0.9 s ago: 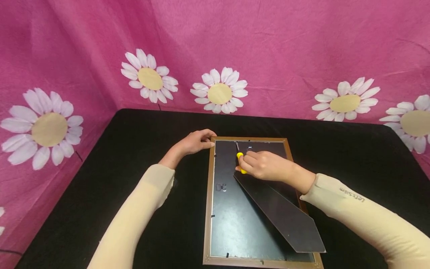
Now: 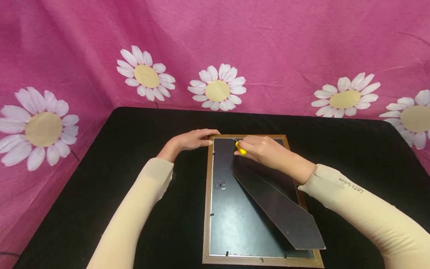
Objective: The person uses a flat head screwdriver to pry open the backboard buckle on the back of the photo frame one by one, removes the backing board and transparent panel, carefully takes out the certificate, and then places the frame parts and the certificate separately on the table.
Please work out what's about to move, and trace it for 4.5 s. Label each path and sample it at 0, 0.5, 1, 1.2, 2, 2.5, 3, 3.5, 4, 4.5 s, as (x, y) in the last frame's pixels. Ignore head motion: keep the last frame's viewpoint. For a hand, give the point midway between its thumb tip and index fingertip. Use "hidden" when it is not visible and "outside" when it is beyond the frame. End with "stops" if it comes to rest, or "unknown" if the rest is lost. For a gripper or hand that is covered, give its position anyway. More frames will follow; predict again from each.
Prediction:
yellow flat head screwdriver: (239, 146) (240, 124) (241, 133) (240, 150) (238, 123) (235, 120) (244, 123) (261, 127) (252, 139) (245, 147)
left hand: (219, 139) (219, 139) (219, 140) (219, 140) (219, 139) (219, 140) (220, 139) (217, 138) (212, 146) (213, 151)
right hand: (241, 154) (242, 126) (243, 142) (243, 158) (240, 127) (237, 119) (250, 125) (264, 128) (258, 137) (251, 148)

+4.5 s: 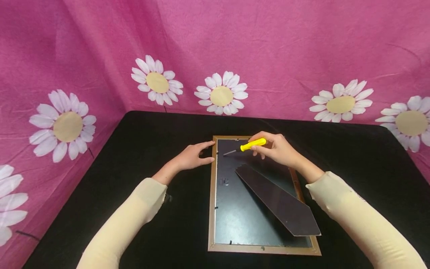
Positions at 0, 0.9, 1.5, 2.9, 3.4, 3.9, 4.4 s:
yellow flat head screwdriver: (247, 146) (240, 149) (235, 142) (239, 139) (246, 175) (245, 198) (244, 199)
left hand: (217, 151) (217, 152) (217, 152) (218, 151) (217, 159) (215, 180) (216, 192)
right hand: (252, 147) (247, 151) (240, 143) (246, 139) (253, 175) (253, 196) (253, 198)

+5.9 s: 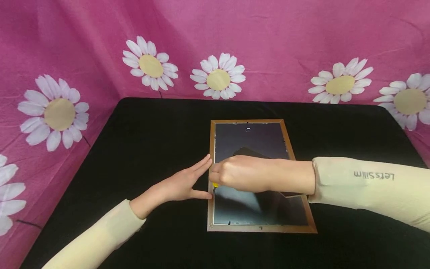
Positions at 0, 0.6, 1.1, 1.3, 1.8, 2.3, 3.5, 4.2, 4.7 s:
wooden photo frame with black backing: (253, 169) (254, 169) (254, 170) (254, 170) (255, 171) (253, 172) (255, 172) (260, 178) (266, 175)
yellow flat head screwdriver: (216, 184) (226, 184) (232, 186) (230, 187) (285, 105) (279, 109) (332, 143) (364, 193) (373, 213)
right hand: (224, 184) (232, 189) (240, 189) (239, 192) (292, 120) (283, 119) (332, 153) (361, 204) (372, 224)

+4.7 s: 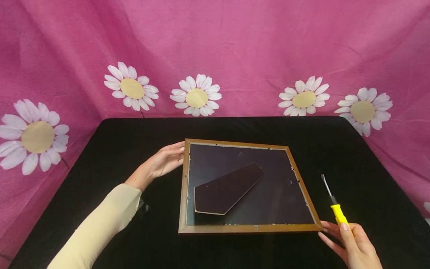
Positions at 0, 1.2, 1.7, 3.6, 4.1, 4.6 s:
wooden photo frame with black backing: (243, 182) (240, 187) (241, 189) (232, 188) (229, 192) (230, 193)
yellow flat head screwdriver: (337, 210) (322, 188) (300, 140) (315, 217) (308, 231) (305, 220)
left hand: (192, 145) (188, 159) (180, 205) (186, 138) (193, 142) (193, 142)
right hand: (337, 220) (325, 198) (300, 151) (317, 228) (313, 243) (309, 229)

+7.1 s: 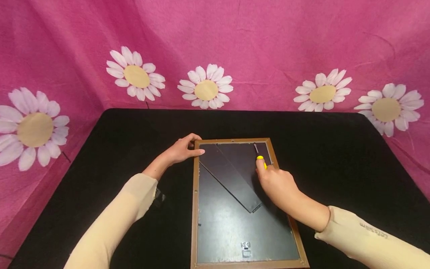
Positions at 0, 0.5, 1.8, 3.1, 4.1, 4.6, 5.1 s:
yellow flat head screwdriver: (260, 159) (258, 157) (252, 125) (258, 152) (251, 120) (258, 126) (251, 155)
right hand: (263, 167) (263, 162) (248, 123) (258, 158) (253, 119) (260, 130) (257, 161)

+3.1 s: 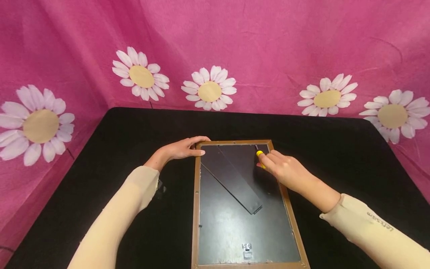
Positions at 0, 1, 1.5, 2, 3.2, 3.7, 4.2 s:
yellow flat head screwdriver: (260, 155) (254, 122) (261, 128) (253, 157) (223, 157) (223, 137) (216, 127)
right hand: (260, 160) (256, 121) (262, 132) (258, 164) (228, 164) (227, 142) (217, 127)

